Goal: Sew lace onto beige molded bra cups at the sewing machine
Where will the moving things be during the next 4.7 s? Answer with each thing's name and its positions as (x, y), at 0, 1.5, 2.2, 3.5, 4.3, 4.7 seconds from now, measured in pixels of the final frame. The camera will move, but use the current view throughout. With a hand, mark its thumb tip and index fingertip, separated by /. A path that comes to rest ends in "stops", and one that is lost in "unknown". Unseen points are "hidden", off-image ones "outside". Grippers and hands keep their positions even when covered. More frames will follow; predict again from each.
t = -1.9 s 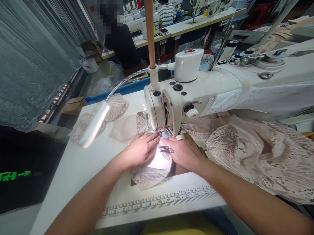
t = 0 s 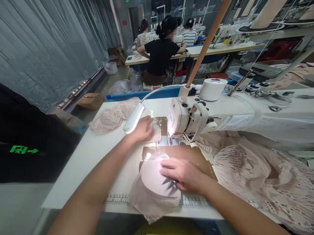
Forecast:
beige lace-covered bra cup: (155, 181) (191, 196) (189, 194) (190, 195) (185, 180) (127, 111)
beige lace-covered bra cup: (150, 130) (143, 176) (143, 178) (146, 182) (139, 191) (95, 124)
black thread snips: (169, 181) (163, 154) (167, 155) (165, 155) (187, 169) (128, 122)
left hand: (153, 130)/(154, 124) (150, 158)/(152, 151) (154, 157)/(153, 161) (158, 158)/(155, 163) (141, 174)/(141, 170) (92, 125)/(95, 124)
right hand: (176, 175)/(166, 176) (155, 156)/(160, 161) (159, 155)/(156, 149) (158, 155)/(158, 156) (175, 169)/(178, 171) (124, 124)/(121, 116)

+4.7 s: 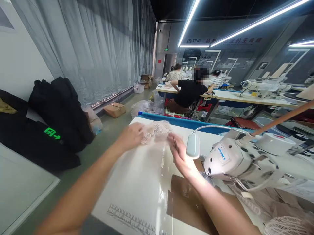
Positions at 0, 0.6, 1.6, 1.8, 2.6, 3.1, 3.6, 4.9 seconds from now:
beige lace-covered bra cup: hidden hidden outside outside (194, 196) (190, 203) (189, 198) (226, 209)
black thread snips: (175, 144) (190, 187) outside outside (189, 221) (197, 215) (187, 214) (271, 231)
left hand: (141, 136)/(143, 136) (150, 141)/(149, 132) outside outside outside/(188, 192) (188, 229)/(190, 197) outside/(194, 196) (196, 216)/(193, 231)
right hand: (172, 146)/(168, 137) (200, 192)/(187, 185) outside unknown

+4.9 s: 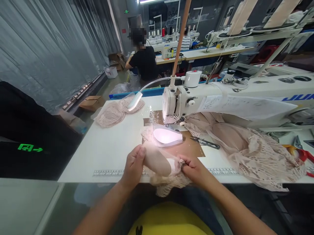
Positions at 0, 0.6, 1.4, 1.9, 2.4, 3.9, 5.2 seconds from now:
beige lace-covered bra cup: (162, 166) (178, 181) (203, 154) (177, 165) (176, 185) (164, 151) (156, 166)
beige lace-covered bra cup: (164, 136) (167, 135) (134, 136) (120, 136) stops
left hand: (144, 147)/(146, 157) (167, 147)/(167, 144) unknown
right hand: (179, 165)/(179, 170) (186, 181)/(173, 176) (200, 175)/(196, 176) (183, 172)/(192, 175) (169, 189)/(164, 180) (174, 142)/(174, 146) (159, 154)/(160, 154)

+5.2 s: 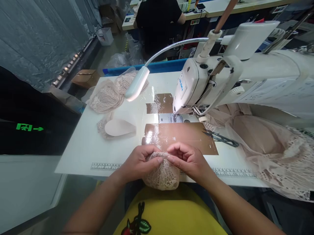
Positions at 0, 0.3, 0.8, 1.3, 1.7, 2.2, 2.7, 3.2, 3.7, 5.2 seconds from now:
beige lace-covered bra cup: (162, 172) (167, 173) (175, 173) (160, 120) (163, 128) (163, 128) (162, 123) (159, 121) (154, 124) (110, 133)
beige lace-covered bra cup: (118, 127) (118, 127) (118, 127) (118, 127) (118, 127) (118, 127) (118, 127) (118, 127) (118, 127) outside
left hand: (163, 158)/(160, 162) (169, 165)/(163, 162) (176, 157)/(169, 160) (165, 123)/(162, 130) (179, 136)/(174, 142) (174, 125)/(176, 123) (172, 124)/(175, 122) (170, 125)/(173, 116) (165, 124)/(163, 116) unknown
right hand: (167, 158)/(167, 155) (169, 157)/(173, 162) (176, 153)/(178, 157) (197, 132)/(192, 134) (183, 135)/(178, 138) (186, 129)/(174, 125) (186, 130)/(175, 125) (185, 129)/(175, 124) (184, 129)/(175, 124) outside

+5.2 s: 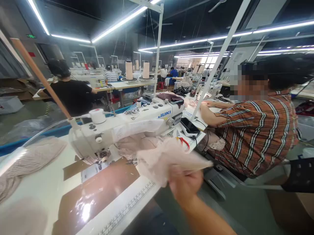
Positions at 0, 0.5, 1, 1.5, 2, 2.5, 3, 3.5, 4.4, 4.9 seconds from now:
beige lace-covered bra cup: (167, 160) (139, 201) outside outside outside outside outside outside outside outside

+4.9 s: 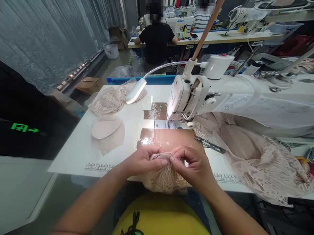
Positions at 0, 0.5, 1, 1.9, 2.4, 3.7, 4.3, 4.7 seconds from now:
beige lace-covered bra cup: (164, 174) (167, 166) (163, 155) (156, 133) (155, 129) (157, 150) (156, 151) (156, 152)
left hand: (168, 163)/(168, 164) (169, 152)/(169, 157) (152, 134)/(149, 138) (174, 139)/(169, 146) (167, 129)/(170, 130) (163, 147)/(170, 143) (156, 142)/(155, 124) (160, 135)/(160, 133)
right hand: (172, 157)/(176, 165) (174, 153)/(179, 160) (181, 140)/(183, 147) (176, 140)/(172, 143) (178, 137)/(169, 131) (180, 138)/(170, 136) (165, 158)/(164, 155) (166, 158)/(164, 156)

